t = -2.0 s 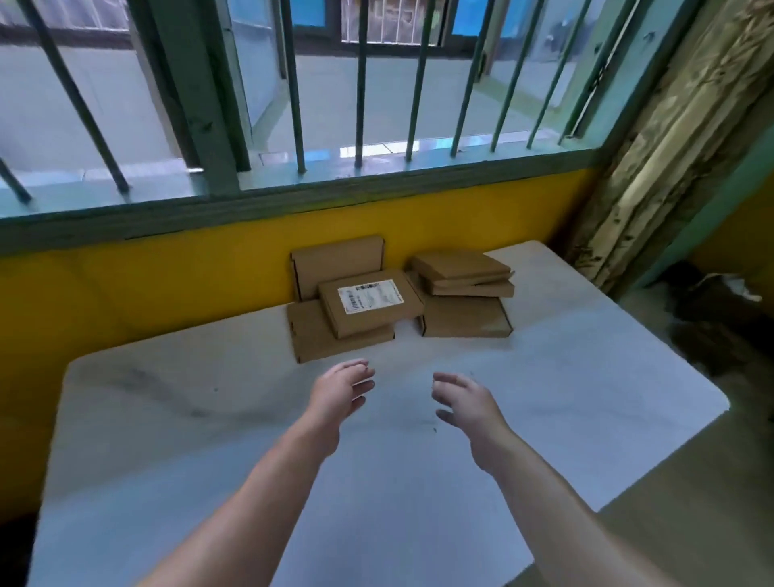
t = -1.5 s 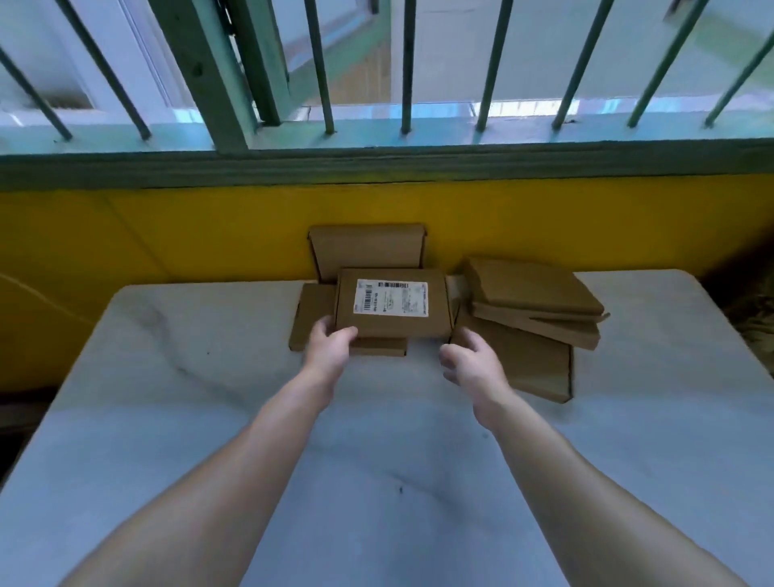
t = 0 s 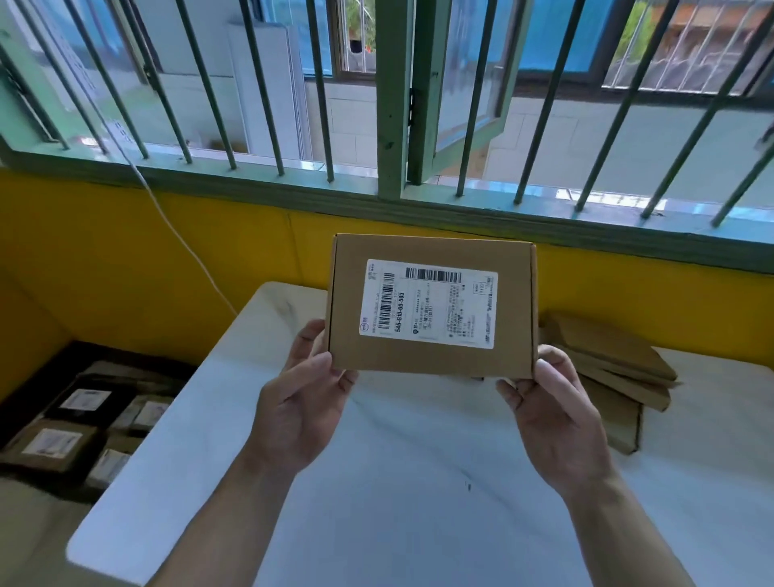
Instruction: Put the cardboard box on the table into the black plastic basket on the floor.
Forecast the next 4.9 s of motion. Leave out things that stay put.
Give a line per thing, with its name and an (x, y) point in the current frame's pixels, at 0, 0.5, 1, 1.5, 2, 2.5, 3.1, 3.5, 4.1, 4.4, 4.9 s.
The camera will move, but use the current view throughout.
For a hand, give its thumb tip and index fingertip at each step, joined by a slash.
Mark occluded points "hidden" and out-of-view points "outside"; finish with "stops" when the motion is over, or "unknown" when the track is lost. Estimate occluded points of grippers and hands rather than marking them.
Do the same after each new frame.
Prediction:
flat cardboard box with white label: (432, 306) (354, 334) (129, 427) outside outside (21, 376) (82, 394) stops
left hand: (333, 358)/(336, 316) (278, 390)/(267, 359) (42, 516)/(25, 489) outside outside outside (42, 404)/(52, 397) (45, 397)/(51, 390) (14, 354)/(25, 348) (17, 357)/(31, 348) (135, 410)/(150, 405)
right hand: (536, 365)/(531, 355) (444, 373)/(442, 365) (217, 417)/(210, 412) outside (29, 375)/(33, 371) (35, 375)/(43, 369) (79, 404)/(71, 392) (81, 405)/(84, 398) (38, 377)/(46, 370) (41, 395)/(45, 386) (130, 485)/(141, 474)

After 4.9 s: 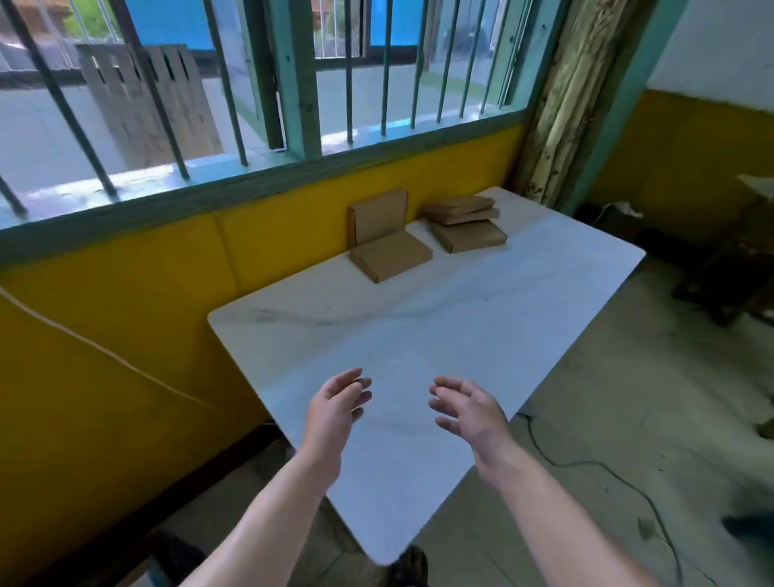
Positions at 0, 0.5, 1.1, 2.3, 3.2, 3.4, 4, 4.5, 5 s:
flat cardboard box with white label: (391, 255) (391, 255) (391, 255) (425, 253) (452, 233) (454, 222) (446, 238) (379, 348) outside
left hand: (359, 384)/(363, 372) (406, 309)/(406, 301) (388, 268)/(368, 272) (415, 281)/(401, 268) (443, 230)/(426, 223) (444, 224)/(429, 215) (446, 241)/(417, 241) (407, 393)/(368, 407) outside
right hand: (438, 389)/(432, 383) (460, 308)/(455, 305) (443, 245)/(439, 244) (475, 243)/(469, 247) (487, 195)/(471, 194) (492, 183)/(474, 183) (477, 194)/(459, 195) (398, 281)/(384, 280) (269, 515)/(250, 500)

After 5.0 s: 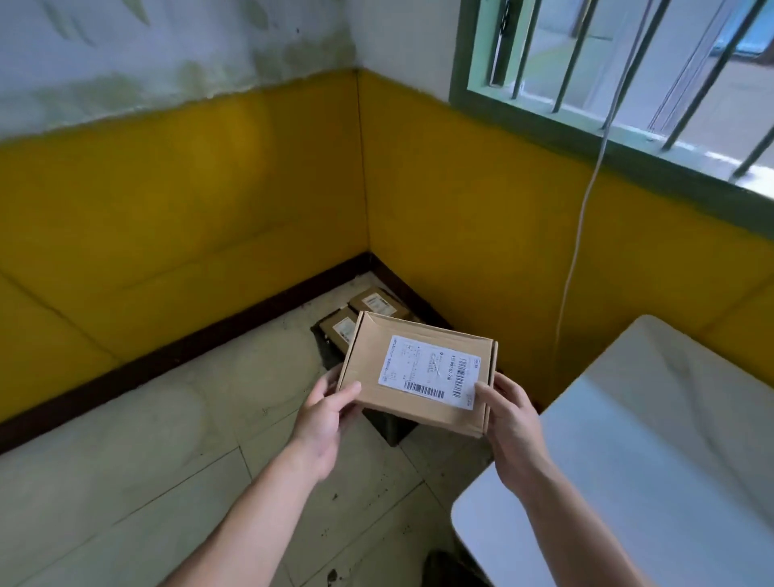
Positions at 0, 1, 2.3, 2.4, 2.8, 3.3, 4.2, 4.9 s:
flat cardboard box with white label: (418, 373) (374, 319) (352, 330) stops
left hand: (359, 388)/(353, 365) (344, 309)/(342, 301) (335, 300)/(339, 298) (342, 296)/(347, 295) (377, 294)/(384, 294) (502, 431)/(516, 438) outside outside
right hand: (475, 380)/(484, 369) (398, 317)/(405, 312) (367, 331)/(367, 326) (372, 330)/(375, 330) (402, 329)/(408, 325) (535, 527)/(549, 518) outside outside

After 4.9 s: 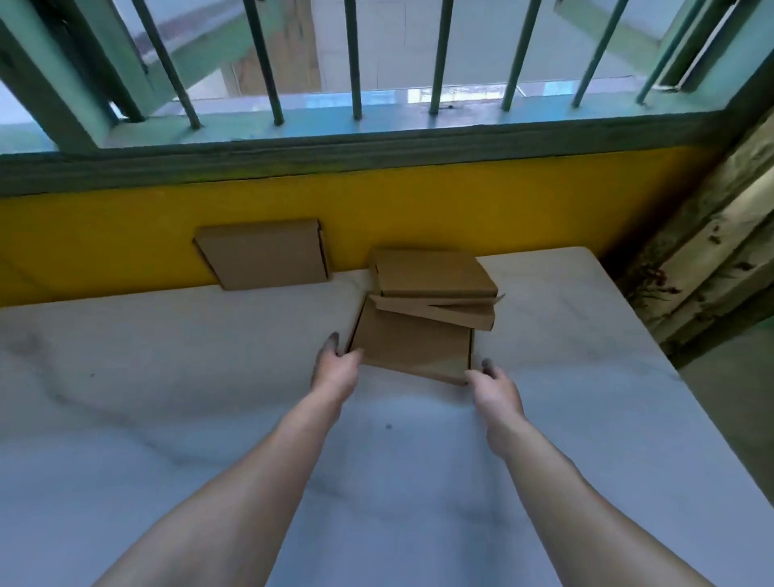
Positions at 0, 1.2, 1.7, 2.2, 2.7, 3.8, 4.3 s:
flat cardboard box with white label: (412, 340) (217, 400) (184, 412) (157, 378) (168, 363) outside outside
left hand: (358, 344)/(336, 330) (110, 454)/(111, 419) (38, 449)/(56, 425) outside outside outside outside
right hand: (468, 371)/(482, 360) (301, 417)/(289, 421) (261, 404)/(255, 393) (259, 366)/(249, 332) (285, 344)/(274, 305) outside outside

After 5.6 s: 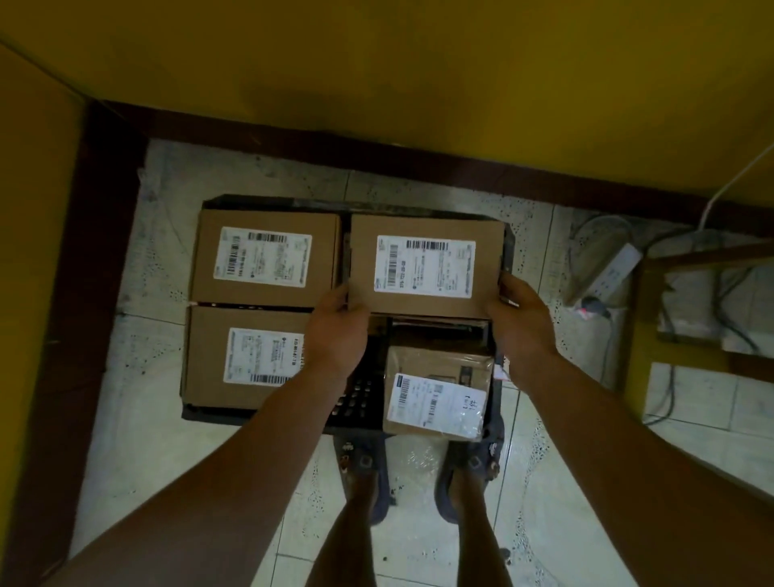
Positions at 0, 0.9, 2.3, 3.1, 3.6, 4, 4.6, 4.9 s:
left hand: (364, 296)/(367, 287) (411, 315)/(405, 291) unknown
right hand: (483, 293)/(487, 272) (565, 325)/(551, 296) unknown

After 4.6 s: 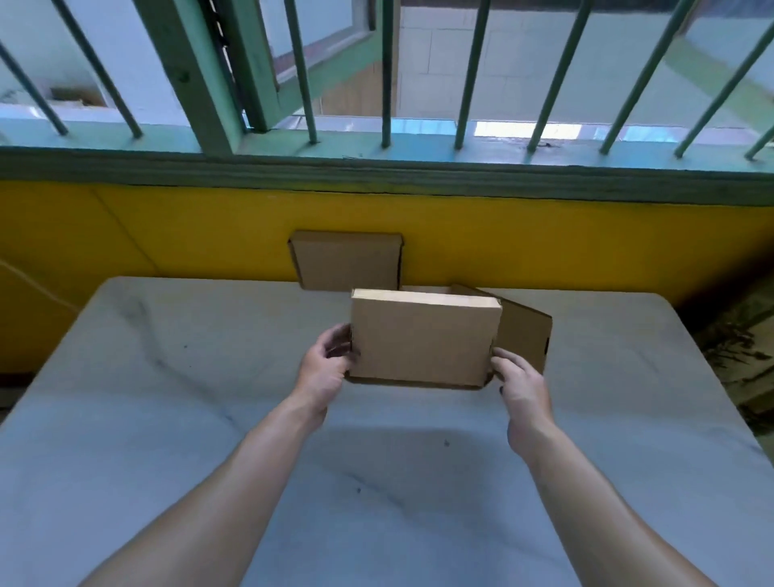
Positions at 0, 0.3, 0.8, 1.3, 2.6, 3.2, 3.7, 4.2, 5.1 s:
cardboard box with label and red-edged sticker: (423, 339) (379, 351) (315, 385) (288, 397) outside outside outside outside outside
left hand: (356, 359)/(355, 329) (299, 369)/(299, 341) (223, 390)/(234, 367) (158, 420)/(170, 379) outside outside outside outside outside
right hand: (494, 358)/(489, 348) (461, 357)/(447, 356) (405, 393)/(397, 371) (420, 397)/(399, 347) outside outside outside outside outside

